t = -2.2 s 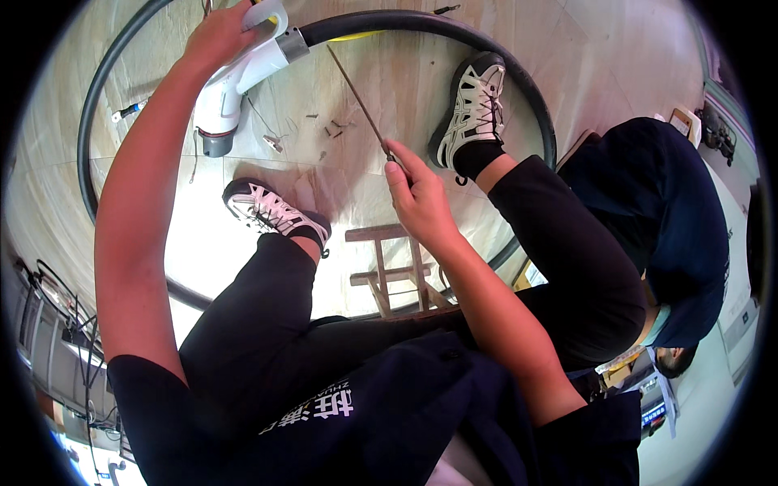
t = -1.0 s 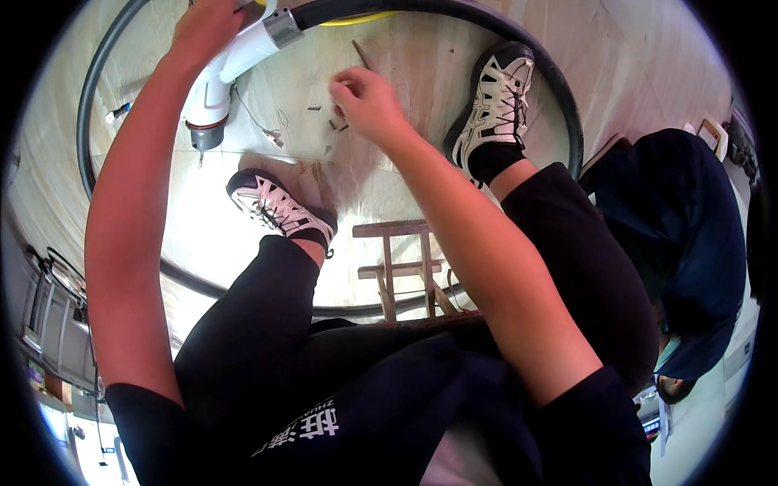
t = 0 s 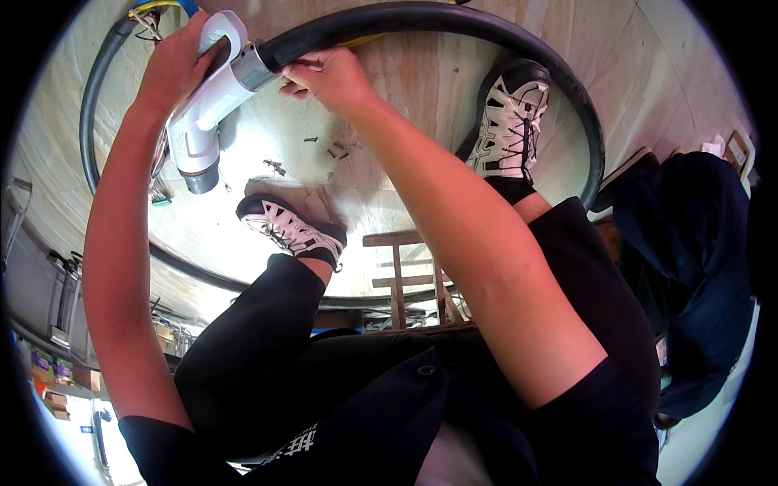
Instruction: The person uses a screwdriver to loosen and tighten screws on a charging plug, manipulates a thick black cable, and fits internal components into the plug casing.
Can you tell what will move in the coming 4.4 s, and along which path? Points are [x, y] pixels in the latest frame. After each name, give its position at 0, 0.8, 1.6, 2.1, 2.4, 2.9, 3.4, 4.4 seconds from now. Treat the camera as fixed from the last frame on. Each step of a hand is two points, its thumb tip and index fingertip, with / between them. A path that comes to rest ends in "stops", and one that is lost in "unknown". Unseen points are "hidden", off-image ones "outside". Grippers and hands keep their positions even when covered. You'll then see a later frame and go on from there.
white charging plug: [213, 102] [209, 113] [234, 152] [265, 154] [268, 148] [250, 133] [248, 128] [231, 144]
long screwdriver: [385, 170] [385, 170] [385, 170] [385, 170] [385, 170] [385, 170] [403, 145] [354, 174]
thick black cable: [504, 32] [487, 22] [523, 43] [536, 48] [537, 46] [550, 59] [553, 62] [549, 67]
left hand: [217, 42]/[212, 24] [220, 59]/[220, 38] [244, 187]/[245, 165] [279, 184]/[274, 153] [280, 173]/[274, 142] [253, 161]/[254, 134] [250, 157]/[250, 132] [238, 132]/[246, 113]
right hand: [285, 71]/[278, 66] [289, 74]/[274, 35] [314, 96]/[307, 90] [313, 92]/[310, 87] [315, 90]/[306, 82] [363, 130]/[376, 104] [413, 177]/[416, 168] [384, 197]/[378, 165]

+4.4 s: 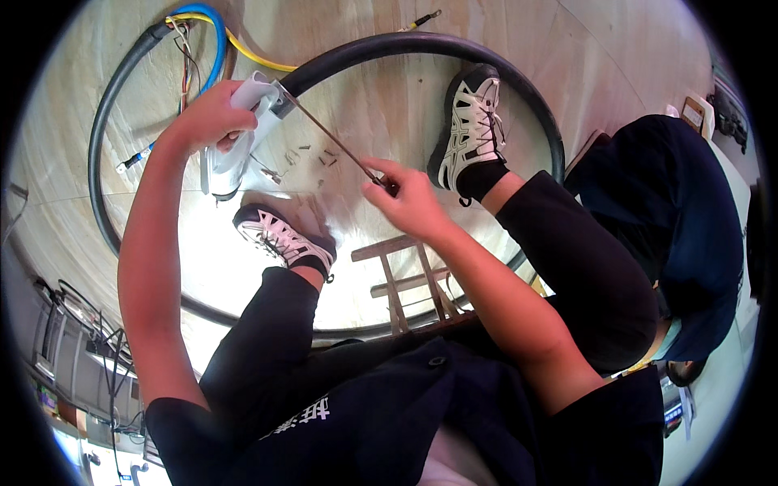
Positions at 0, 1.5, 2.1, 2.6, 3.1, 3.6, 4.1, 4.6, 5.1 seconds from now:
white charging plug: [243, 136] [236, 123] [260, 122] [264, 134] [257, 130] [263, 154] [273, 176] [265, 136] [272, 109]
long screwdriver: [350, 154] [344, 168] [363, 130] [355, 152] [346, 177] [346, 177] [346, 177] [346, 177] [354, 152]
thick black cable: [492, 58] [488, 55] [486, 52] [460, 38] [442, 34] [456, 43] [462, 47] [492, 55] [500, 64]
left hand: [251, 124]/[257, 112] [242, 108]/[253, 96] [258, 146]/[261, 120] [264, 158]/[265, 130] [284, 164]/[277, 128] [312, 177]/[297, 145] [336, 184]/[322, 165] [296, 152]/[283, 131] [274, 127]/[265, 109]
right hand: [374, 186]/[366, 161] [364, 200]/[364, 199] [368, 150]/[375, 140] [290, 102]/[287, 104] [300, 102]/[304, 109] [316, 83]/[314, 104] [321, 98]/[322, 120] [349, 111]/[361, 123] [347, 158]/[358, 152]

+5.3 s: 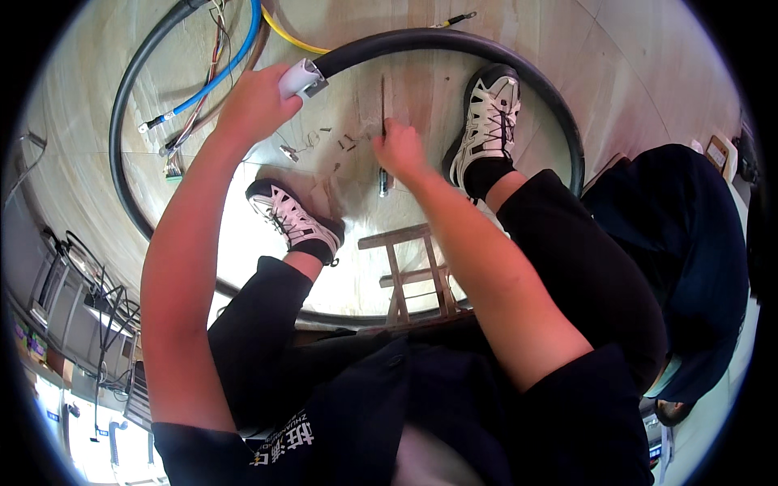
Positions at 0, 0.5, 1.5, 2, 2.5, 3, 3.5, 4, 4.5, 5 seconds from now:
white charging plug: [295, 83] [299, 72] [292, 100] [293, 102] [294, 103] [295, 97] [289, 77] [259, 116] [158, 62] [138, 174]
long screwdriver: [383, 140] [392, 38] [427, 29] [415, 39] [412, 38] [418, 73] [376, 96] hidden hidden hidden
thick black cable: [511, 57] [517, 73] [336, 68] [515, 62] [523, 69] [518, 66] [496, 49] [527, 53] [551, 45] [551, 64]
left hand: [293, 99]/[289, 81] [293, 88]/[291, 69] [290, 117]/[281, 99] [291, 122]/[281, 105] [293, 120]/[283, 103] [292, 114]/[283, 98] [284, 97]/[282, 80] [248, 148]/[239, 97] [117, 82]/[95, 77] [123, 188]/[80, 183]
right hand: [377, 138]/[385, 133] [417, 38]/[410, 32] [392, 50]/[370, 51] [385, 66]/[376, 66] [383, 68]/[380, 70] [410, 83]/[408, 83] [386, 101]/[375, 93] [353, 83]/[319, 59] [362, 36]/[327, 17] [343, 115]/[331, 75]

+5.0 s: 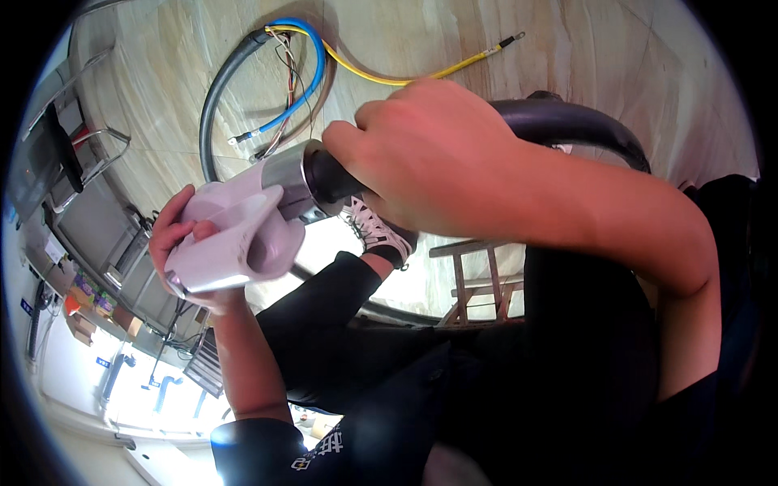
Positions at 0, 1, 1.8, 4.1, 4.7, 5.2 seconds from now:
white charging plug: [237, 225] [234, 230] [234, 175] hidden hidden hidden
thick black cable: [571, 122] [569, 137] [573, 88] [651, 264] [666, 295] [560, 224]
left hand: [226, 227]/[187, 217] [206, 241]/[185, 221] [201, 237]/[150, 184] unknown
right hand: [384, 181]/[371, 151] [374, 231]/[374, 178] [391, 143]/[363, 105] unknown

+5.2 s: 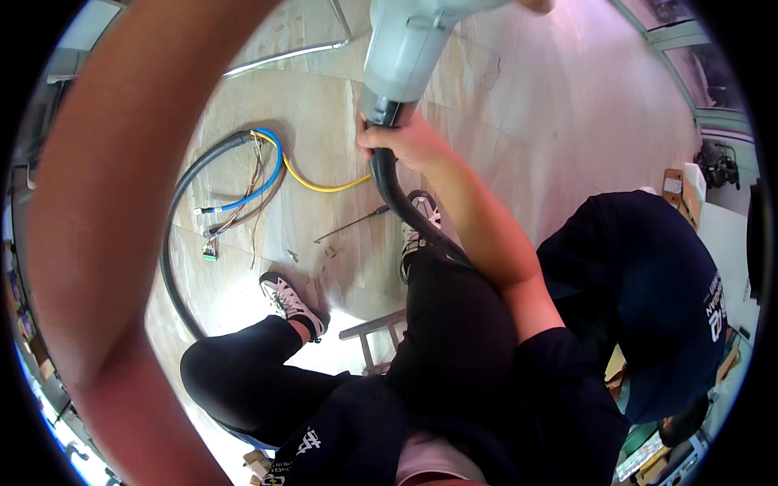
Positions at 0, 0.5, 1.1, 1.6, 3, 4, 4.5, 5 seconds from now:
white charging plug: [407, 43] [369, 172] [328, 253] [681, 287] [734, 286] [710, 274] [708, 270] [705, 266]
long screwdriver: [356, 221] [356, 221] [356, 221] hidden [272, 241] [284, 285] [290, 308] [260, 326]
thick black cable: [401, 207] [375, 251] [337, 262] [148, 294] [464, 241] [475, 234] [437, 238] [433, 235]
left hand: [524, 21]/outside [339, 363]/[138, 323] [410, 398]/[382, 466] unknown
right hand: [361, 140]/[361, 129] [347, 202]/[347, 169] [347, 227]/[352, 176] [511, 200]/[477, 128] [668, 330]/[638, 195] [653, 340]/[609, 187] [649, 346]/[610, 185] [652, 336]/[600, 178]

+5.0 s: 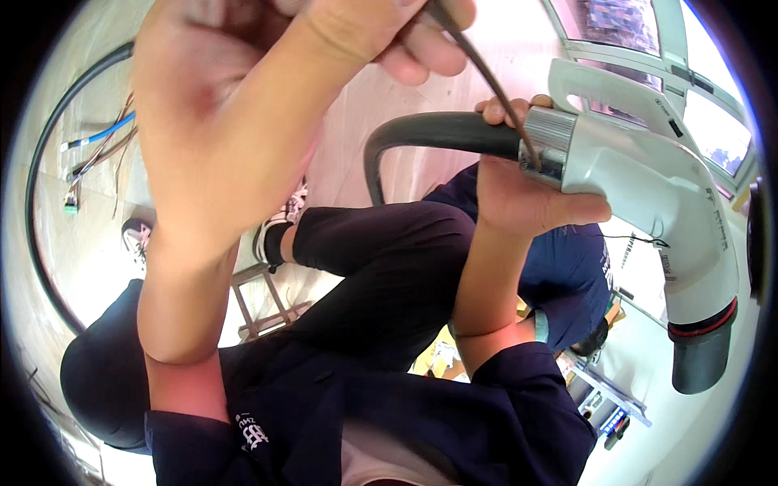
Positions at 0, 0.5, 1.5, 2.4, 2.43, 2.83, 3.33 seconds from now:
white charging plug: [656, 182] [629, 130] [296, 6] [185, 118] [186, 112] [182, 84] [194, 90]
long screwdriver: [462, 43] [92, 121] [147, 157] stops
thick black cable: [383, 136] [358, 140] [320, 142] [355, 209] [355, 208] [331, 124] [305, 122]
left hand: outside [103, 103]/[110, 101] [78, 81]/[120, 51] [151, 267]/[70, 180] [144, 257]/[70, 167] [43, 219]/[27, 183] [80, 254]/[71, 234]
right hand: [608, 239]/[579, 109] [567, 137]/[529, 58] [266, 52]/[317, 9] [275, 47]/[278, 0] [264, 50]/[267, 7] [225, 64]/[220, 46] [218, 66]/[218, 55]

